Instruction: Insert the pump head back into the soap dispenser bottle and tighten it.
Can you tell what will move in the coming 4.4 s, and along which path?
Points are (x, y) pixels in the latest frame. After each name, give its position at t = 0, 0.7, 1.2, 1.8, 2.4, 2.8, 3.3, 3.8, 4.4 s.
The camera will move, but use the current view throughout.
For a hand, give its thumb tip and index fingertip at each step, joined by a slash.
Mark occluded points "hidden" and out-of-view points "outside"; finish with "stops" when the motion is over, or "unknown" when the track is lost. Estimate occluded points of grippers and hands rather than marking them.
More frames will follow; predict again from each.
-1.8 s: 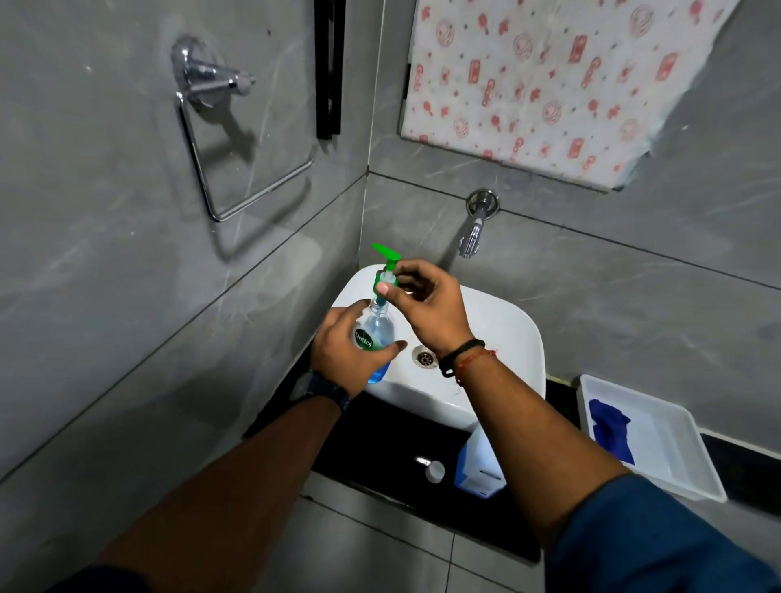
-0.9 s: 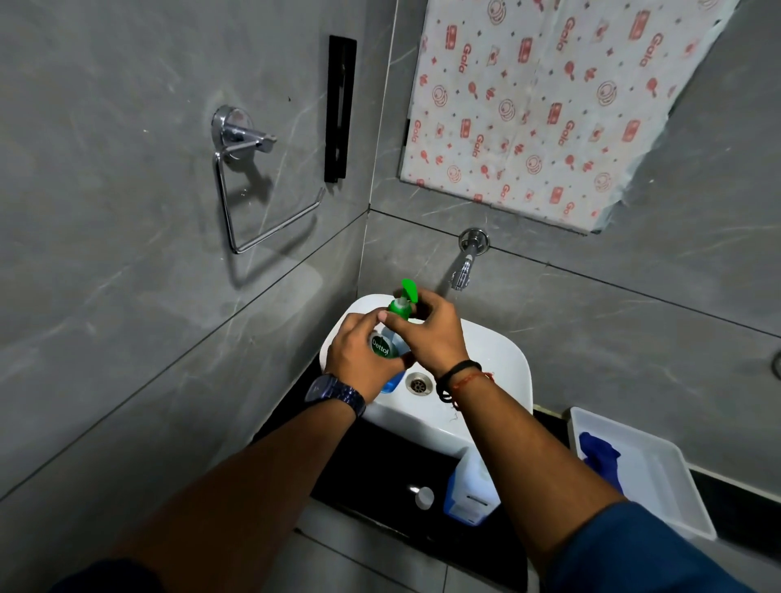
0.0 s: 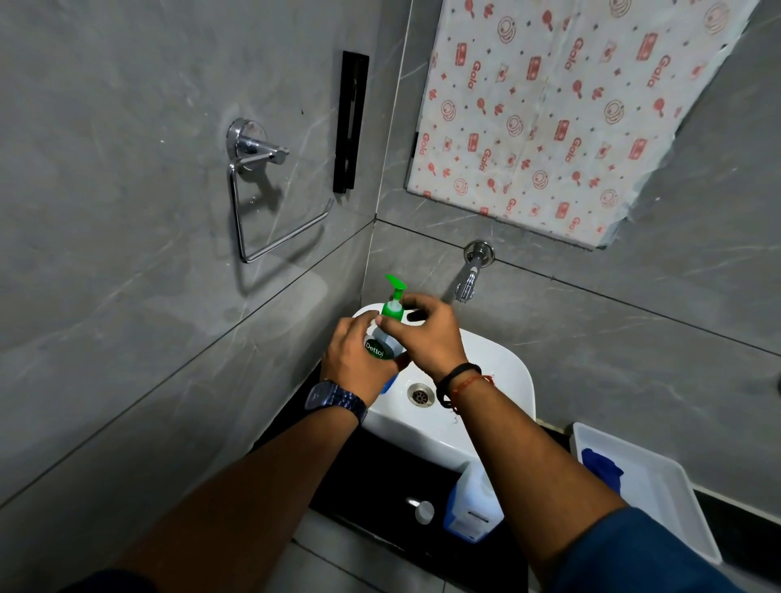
green pump head: (394, 300) (401, 300) (397, 300) (404, 302) (408, 318) (384, 314) (338, 342) (303, 407) (305, 408)
clear soap dispenser bottle: (382, 348) (384, 347) (382, 345) (387, 347) (390, 353) (373, 353) (335, 377) (302, 429) (309, 430)
left hand: (411, 359)/(380, 316) (414, 359)/(384, 320) (412, 357)/(379, 314) (408, 361)/(387, 315) (415, 368)/(385, 322) (404, 363)/(368, 324) (361, 383)/(329, 353) (328, 441)/(304, 412) (343, 432)/(305, 401)
right hand: (377, 317)/(391, 305) (377, 317)/(403, 298) (382, 321)/(415, 278) (382, 318)/(414, 288) (410, 293)/(424, 320) (374, 307)/(382, 291) (360, 344)/(377, 336) (333, 495)/(350, 453) (366, 458)/(375, 440)

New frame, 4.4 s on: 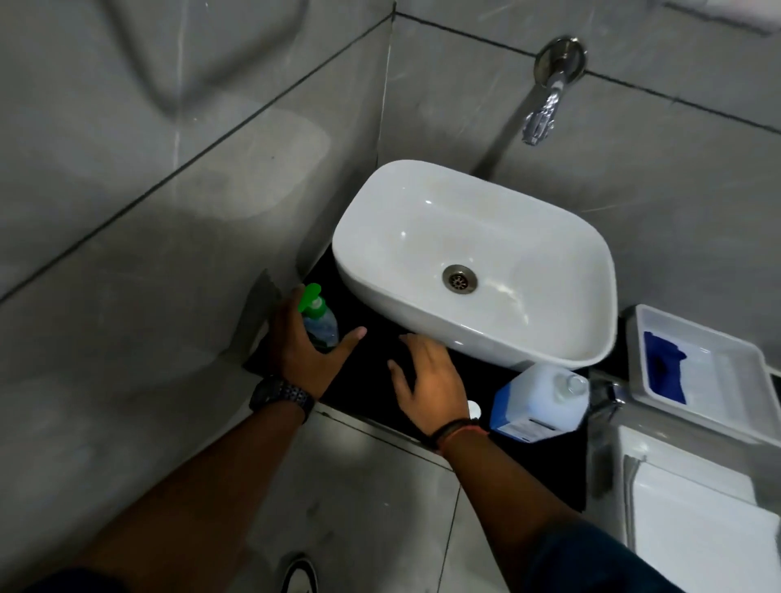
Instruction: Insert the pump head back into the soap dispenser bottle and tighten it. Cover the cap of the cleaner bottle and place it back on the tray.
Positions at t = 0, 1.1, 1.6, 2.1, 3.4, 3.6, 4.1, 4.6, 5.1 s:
green pump head: (312, 302) (329, 324) stops
clear soap dispenser bottle: (321, 329) (329, 351) stops
bottle of blue cleaner: (539, 405) (551, 409) (542, 405) (574, 381) (608, 363) (598, 362) (597, 366) (652, 328) (734, 292)
white bottle cap: (473, 410) (473, 410) (474, 395) (601, 300) (638, 301) (668, 298) (653, 301) (705, 277) outside
left hand: (367, 331)/(313, 292) (490, 438)/(469, 381) (487, 395)/(473, 380) (640, 318)/(618, 287) (670, 302)/(639, 288) (712, 329)/(662, 289) (668, 325)/(652, 296) (616, 402)/(588, 286) (702, 353)/(675, 295)
right hand: (398, 360)/(408, 338) (531, 442)/(568, 391) (515, 424)/(550, 380) (548, 404)/(581, 343) (584, 382)/(626, 325) (581, 377)/(619, 316) (583, 386)/(608, 321) (636, 364)/(659, 291) (732, 299)/outside

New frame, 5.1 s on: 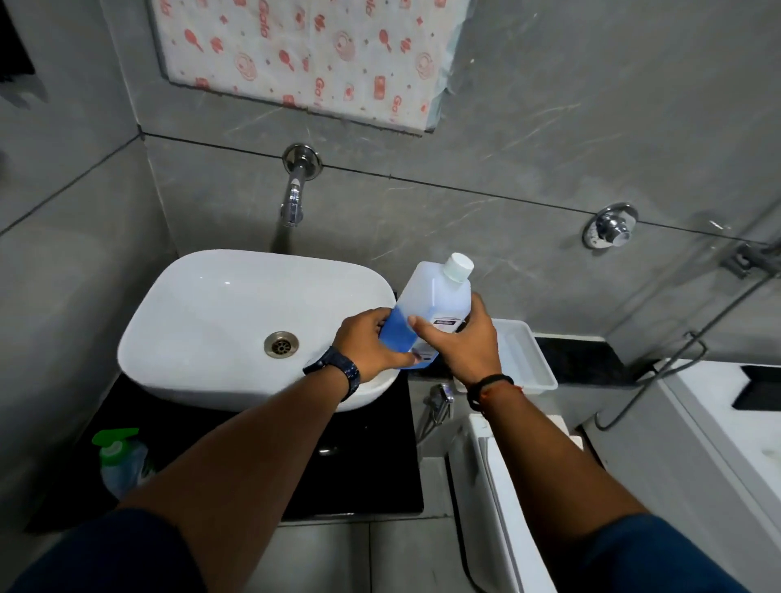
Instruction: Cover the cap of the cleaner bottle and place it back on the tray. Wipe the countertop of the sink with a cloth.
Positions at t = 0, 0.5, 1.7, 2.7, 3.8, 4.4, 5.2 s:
green pump head: (115, 445) (115, 445) (115, 445) (115, 445) (115, 445) (115, 445) (134, 410)
clear soap dispenser bottle: (127, 474) (127, 474) (127, 474) (127, 474) (127, 474) (127, 474) (146, 440)
bottle of blue cleaner: (427, 313) (534, 310) (516, 327) stops
white bottle cap: (459, 265) (556, 284) (530, 308) stops
blue cloth: (474, 358) (474, 358) (474, 357) (419, 448) (309, 448) (299, 453) (296, 455)
left hand: (422, 360)/(404, 322) (498, 330)/(476, 308) (464, 337)/(454, 326) (385, 450)/(382, 423) (265, 512)/(229, 447) (233, 481)/(205, 477) (164, 447)/(89, 435)
right hand: (412, 323)/(444, 292) (528, 311)/(553, 300) (464, 361)/(470, 343) (421, 451)/(425, 423) (299, 458)/(302, 435) (295, 466)/(296, 444) (295, 466)/(295, 445)

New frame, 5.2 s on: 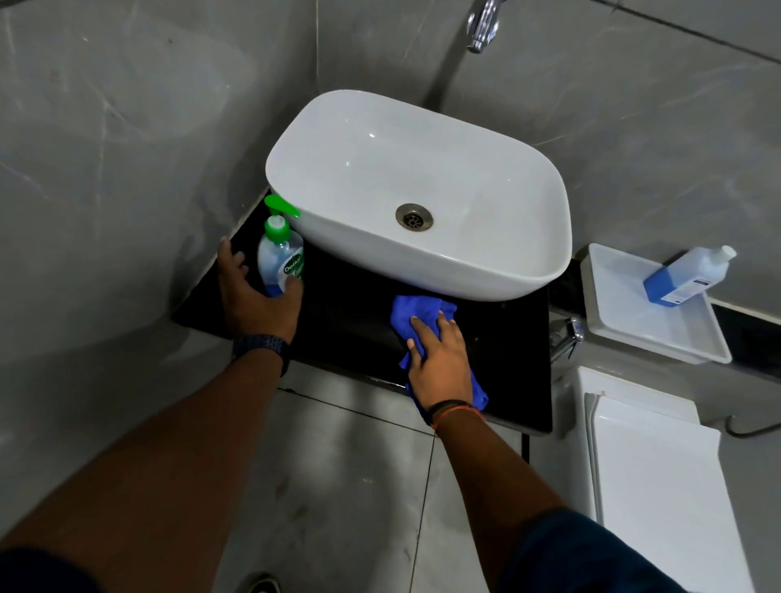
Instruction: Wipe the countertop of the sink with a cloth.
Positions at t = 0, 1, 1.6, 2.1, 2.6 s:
green pump head: (278, 219) (265, 224) (262, 223) (262, 223) hidden
blue cloth: (422, 328) (426, 329) (477, 336) (488, 349) (674, 304)
left hand: (295, 276)/(231, 240) (312, 253)/(241, 226) (394, 346)/(371, 295) (432, 359)/(417, 308) (639, 325)/(637, 299)
right hand: (413, 342)/(415, 321) (416, 344)/(419, 321) (465, 349)/(470, 328) (496, 373)/(489, 343) (678, 307)/(678, 295)

